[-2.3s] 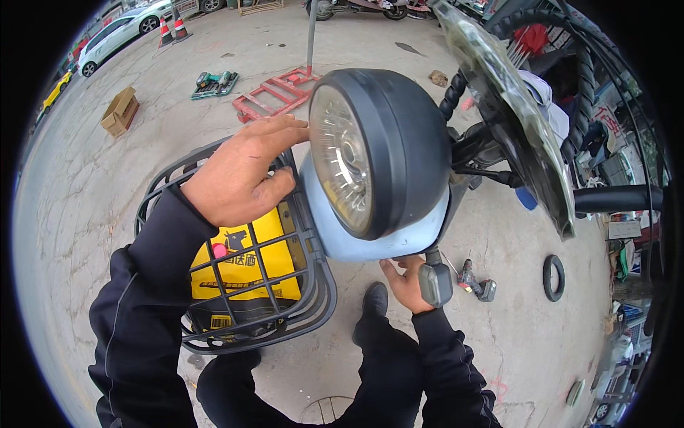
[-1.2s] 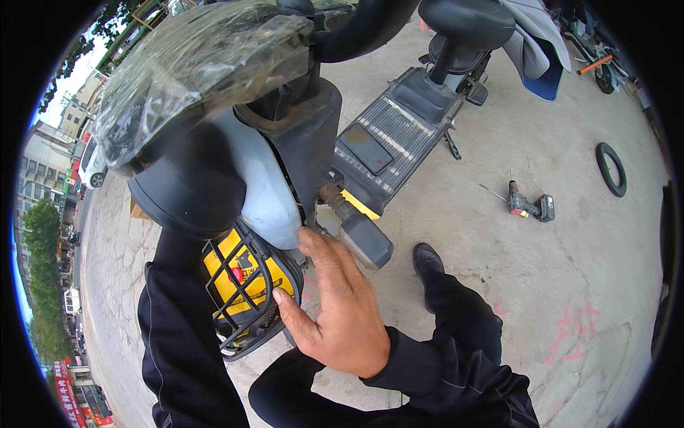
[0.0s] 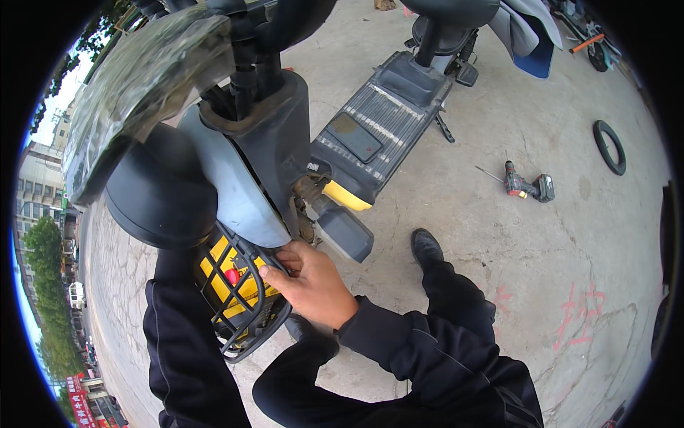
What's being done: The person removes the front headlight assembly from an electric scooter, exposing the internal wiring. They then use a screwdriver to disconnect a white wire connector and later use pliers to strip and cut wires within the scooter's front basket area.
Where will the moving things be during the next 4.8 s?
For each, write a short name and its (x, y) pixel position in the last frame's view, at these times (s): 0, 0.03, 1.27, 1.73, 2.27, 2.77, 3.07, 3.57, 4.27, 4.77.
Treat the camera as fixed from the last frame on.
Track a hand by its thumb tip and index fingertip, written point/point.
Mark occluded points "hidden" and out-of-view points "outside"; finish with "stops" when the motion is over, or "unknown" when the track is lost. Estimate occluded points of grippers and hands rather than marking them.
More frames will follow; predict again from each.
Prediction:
round headlight with light blue cover: (198, 187) (198, 187) (241, 190) (222, 185) (213, 185) (213, 187) (212, 188) (207, 190) (198, 188) (176, 198)
right hand: (262, 269)/(273, 256) (260, 269)/(272, 257) (251, 260)/(264, 244) (260, 258)/(269, 243) (269, 255)/(272, 243) (271, 256)/(272, 241) (273, 259)/(276, 244) (283, 259)/(284, 251) (282, 265)/(286, 253) (274, 317)/(280, 230)

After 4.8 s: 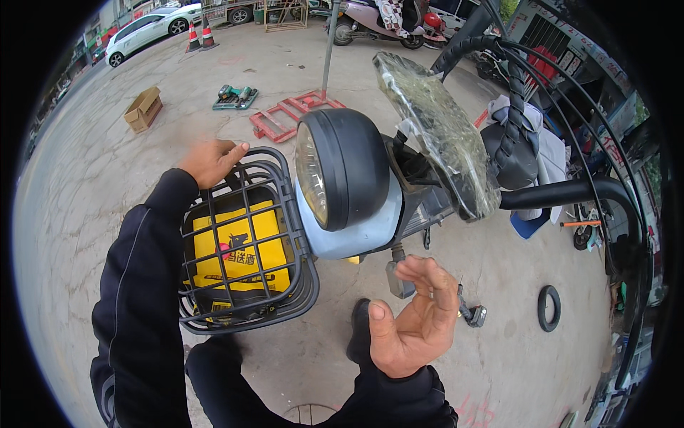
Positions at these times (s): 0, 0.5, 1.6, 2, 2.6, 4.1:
round headlight with light blue cover: (344, 180) (336, 180) (334, 178) (330, 175) (334, 157) (324, 77)
left hand: (248, 142)/(236, 155) (288, 155)/(274, 150) (288, 152)/(271, 157) (284, 151)/(268, 155) (281, 152)/(265, 152) (259, 135)/(264, 104)
right hand: (356, 302)/(427, 257) (323, 200)/(402, 133) (329, 203)/(406, 141) (317, 198)/(394, 135) (308, 160)/(381, 102) (303, 48)/outside

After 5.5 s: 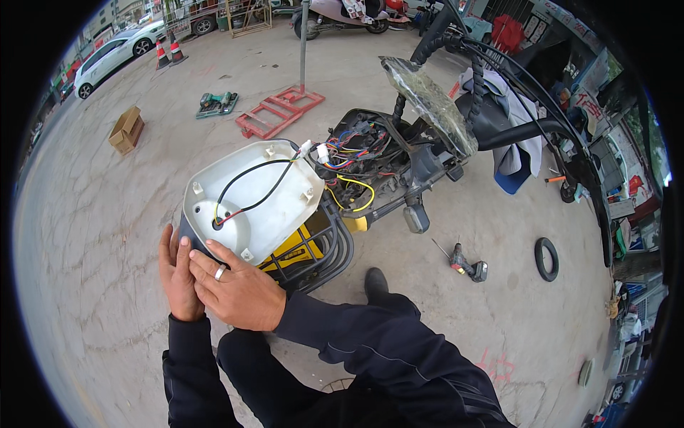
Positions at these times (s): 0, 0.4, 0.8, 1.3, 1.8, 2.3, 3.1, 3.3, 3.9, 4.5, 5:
round headlight with light blue cover: (248, 201) (246, 208) (232, 206) stops
left hand: (180, 241)/(176, 227) (198, 244)/(183, 230) (192, 254)/(179, 239) (158, 287)/(134, 270) (203, 323)/(203, 340) (306, 316)/(299, 316) (339, 322)/(336, 319) (333, 320)/(333, 317) stops
right hand: (208, 297)/(197, 275) (291, 276)/(293, 247) (279, 255)/(274, 228) (358, 276)/(361, 273) (368, 272)/(381, 282) (369, 276)/(385, 285) (343, 301)/(346, 298) (341, 301)/(345, 298) (339, 300)/(339, 295) stops

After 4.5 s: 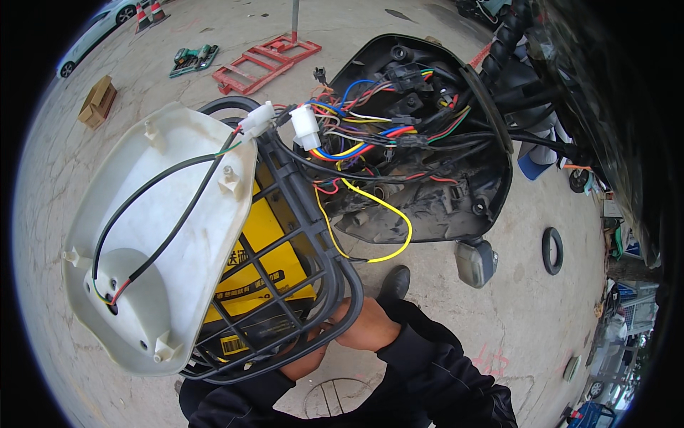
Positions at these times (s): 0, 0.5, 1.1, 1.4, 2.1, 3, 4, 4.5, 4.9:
yellow-handled screwdriver: (465, 251) (465, 251) (465, 251) (465, 251) (465, 251) (461, 243) (460, 265) (475, 289) (461, 311)
left hand: (322, 339)/(325, 333) (323, 337)/(324, 330) (322, 341)/(323, 337) (323, 336)/(323, 332) (283, 365)/(282, 359) (298, 383)/(293, 380) (298, 381)/(293, 379) (300, 417)/(297, 411) (319, 419)/(313, 421)
right hand: (329, 326)/(329, 315) (329, 326)/(329, 315) (327, 325)/(328, 316) (327, 322)/(331, 315) (465, 302)/(461, 302) (443, 245)/(446, 240) (440, 270)/(440, 270) (469, 296)/(467, 296) (445, 310)/(441, 314)

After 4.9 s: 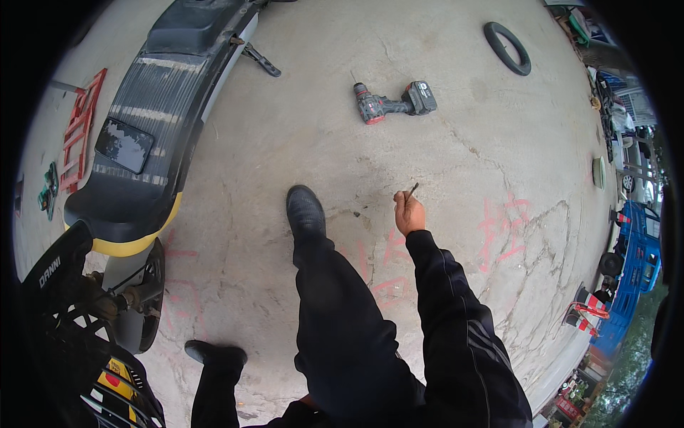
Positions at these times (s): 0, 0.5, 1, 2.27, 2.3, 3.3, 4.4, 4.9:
yellow-handled screwdriver: (408, 197) (409, 275) (235, 333) (219, 327) (217, 330) hidden hidden (170, 323)
left hand: (337, 389)/(337, 388) (329, 355)/(326, 351) (305, 355)/(303, 348) (259, 338)/(257, 332) (254, 337)/(251, 330) (224, 379)/(215, 367) (230, 376)/(226, 369) outside/(233, 426)
right hand: (398, 194)/(397, 200) (400, 286)/(408, 264) (271, 352)/(263, 333) (248, 331)/(242, 324) (247, 337)/(241, 329) (218, 347)/(194, 330) (206, 369)/(191, 355) (163, 341)/(160, 328)

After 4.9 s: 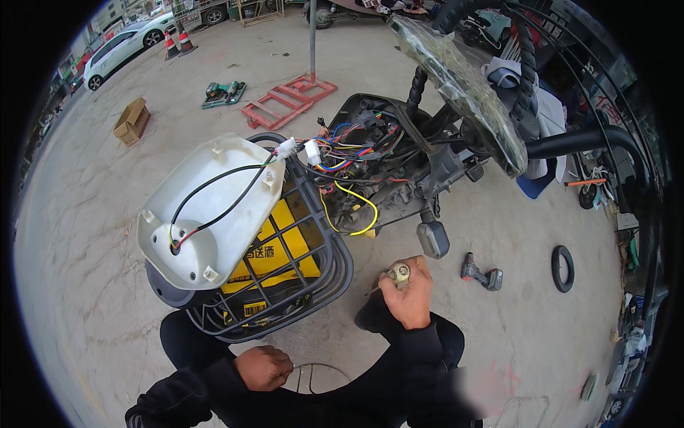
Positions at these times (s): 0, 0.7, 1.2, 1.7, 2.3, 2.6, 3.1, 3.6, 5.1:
round headlight with light blue cover: (205, 217) (206, 208) (214, 242) (221, 242) (196, 203) (196, 203) (202, 247) (188, 228) (194, 224)
yellow-handled screwdriver: (399, 274) (351, 248) (339, 255) (365, 232) (349, 232) (382, 237) (385, 231) (373, 232) (403, 237)
white connector with multicolored wires: (313, 152) (313, 152) (313, 152) (309, 164) (325, 193) (347, 205) (358, 215) (344, 203) (359, 211)
left hand: (285, 377)/(284, 373) (232, 292)/(235, 264) (290, 171)/(297, 145) (300, 175)/(302, 151) (290, 214)/(309, 181) (275, 223)/(288, 166) (246, 195)/(253, 161) (199, 190)/(194, 155) (332, 261)/(318, 224)
right hand: (386, 277)/(394, 271) (337, 247)/(352, 202) (332, 260)/(336, 233) (339, 236)/(347, 189) (328, 239)/(335, 189) (351, 239)/(360, 205) (351, 222)/(368, 210) (343, 225)/(359, 200) (363, 233)/(372, 210)

